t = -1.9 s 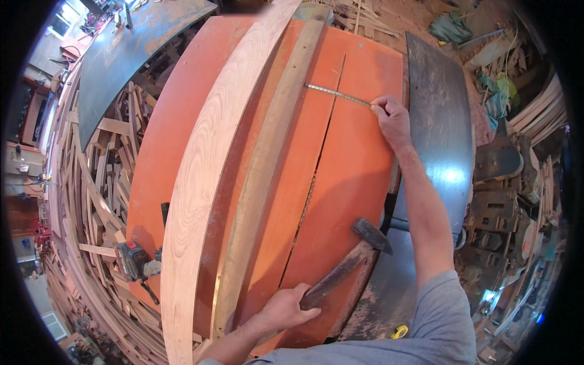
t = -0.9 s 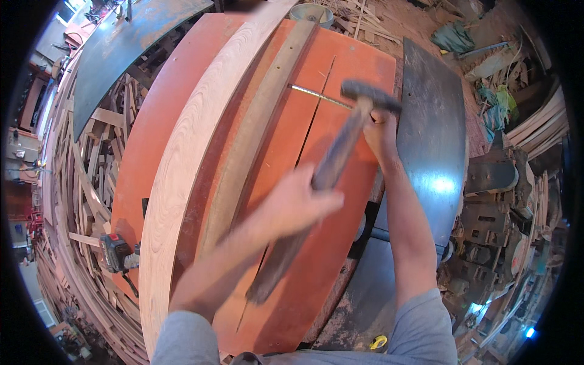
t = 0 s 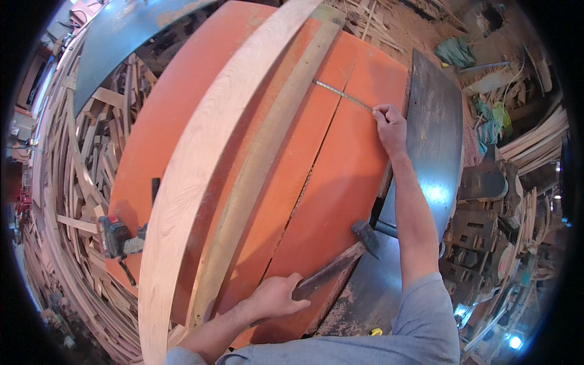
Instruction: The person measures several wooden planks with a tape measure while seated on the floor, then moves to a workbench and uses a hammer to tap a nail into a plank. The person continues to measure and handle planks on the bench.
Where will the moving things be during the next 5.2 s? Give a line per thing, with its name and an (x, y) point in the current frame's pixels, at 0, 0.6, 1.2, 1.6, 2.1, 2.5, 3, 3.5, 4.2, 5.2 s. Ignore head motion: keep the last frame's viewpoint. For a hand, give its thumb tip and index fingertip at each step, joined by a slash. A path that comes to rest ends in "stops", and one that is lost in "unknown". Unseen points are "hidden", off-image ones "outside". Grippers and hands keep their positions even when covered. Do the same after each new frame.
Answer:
hammer with wooden handle: (327, 272) (255, 337) (234, 345) (225, 351) (193, 348) (190, 347) (201, 361) (123, 252) (121, 261) (121, 261)
thin metal measuring strip: (346, 96) (277, 273) (264, 268) (267, 266) (270, 265) (272, 265) (302, 273) (191, 296) (178, 285) (178, 285)
long pale wooden plank: (203, 146) (203, 146) (203, 146) (203, 146) (203, 146) (203, 146) (203, 146) (203, 146) (168, 214) (175, 248)
left hand: (307, 303)/(299, 283) (245, 364)/(239, 350) outside/(226, 354) outside/(224, 356) (201, 351)/(197, 349) (197, 349)/(192, 344) outside/(203, 359) (124, 268)/(114, 252) (153, 302)/(139, 291) (179, 333)/(194, 342)
right hand: (376, 111)/(376, 112) (311, 290)/(312, 291) (295, 293)/(298, 293) (296, 292)/(299, 292) (299, 291)/(301, 291) (300, 291)/(302, 290) (311, 308)/(309, 308) (202, 335)/(203, 329) (257, 286)/(260, 281) (262, 309)/(262, 304)

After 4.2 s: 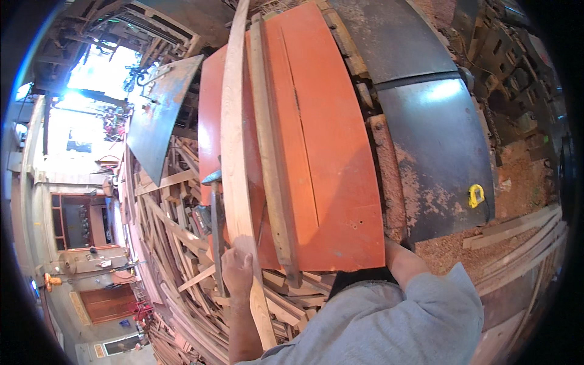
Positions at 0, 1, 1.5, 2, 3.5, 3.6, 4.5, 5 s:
long pale wooden plank: (235, 173) (256, 188) (276, 191) (297, 186) (359, 192) (355, 194) (359, 222) (359, 222)
yellow tape measure: (475, 195) (475, 195) (475, 195) (475, 195) (475, 195) (475, 195) (386, 293) (353, 335)
left hand: (249, 257)/(235, 250) (283, 288)/(300, 293) (346, 328)/(349, 326) outside (332, 328)/(322, 326) (328, 328)/(318, 327) (384, 317)/(388, 318) outside
right hand: (355, 226)/(357, 222) (373, 251)/(372, 247) (357, 261)/(349, 250) (289, 214)/(283, 216) (344, 289)/(348, 281) (363, 284)/(370, 274) (388, 314)/(385, 312) (360, 335)/(354, 333)

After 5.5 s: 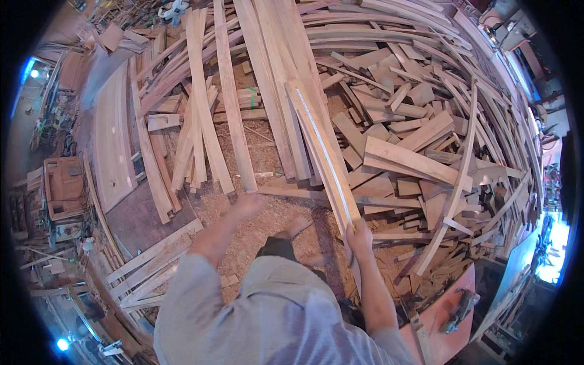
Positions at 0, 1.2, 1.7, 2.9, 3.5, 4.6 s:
long pale wooden plank: (339, 196) (339, 196) (339, 196) (339, 196) (339, 196) (359, 309)
yellow tape measure: (354, 232) (379, 298) outside outside (336, 357) outside
left hand: (263, 202)/(260, 203) (250, 219)/(246, 221) (311, 242)/(306, 241) (283, 248)/(278, 247) (331, 287)/(347, 282) (346, 239)/(359, 223)
right hand: (350, 225)/(354, 225) (377, 300)/(377, 298) outside outside (331, 352)/(331, 352) outside

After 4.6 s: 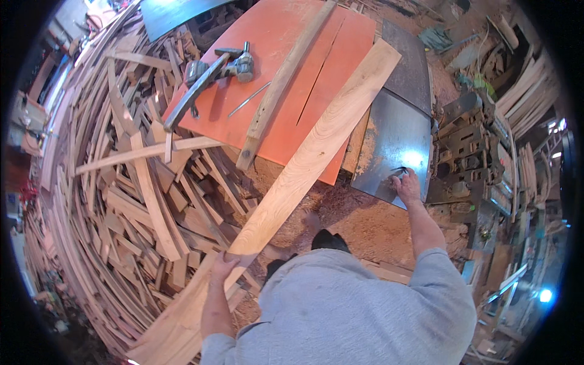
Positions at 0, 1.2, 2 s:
long pale wooden plank: (301, 173) (291, 202) (252, 141)
left hand: (240, 261)/(224, 251) (246, 296)/(234, 287) (217, 288)/(221, 295)
right hand: (395, 179)/(404, 177) (285, 164)/(273, 163) (237, 127)/(245, 125)

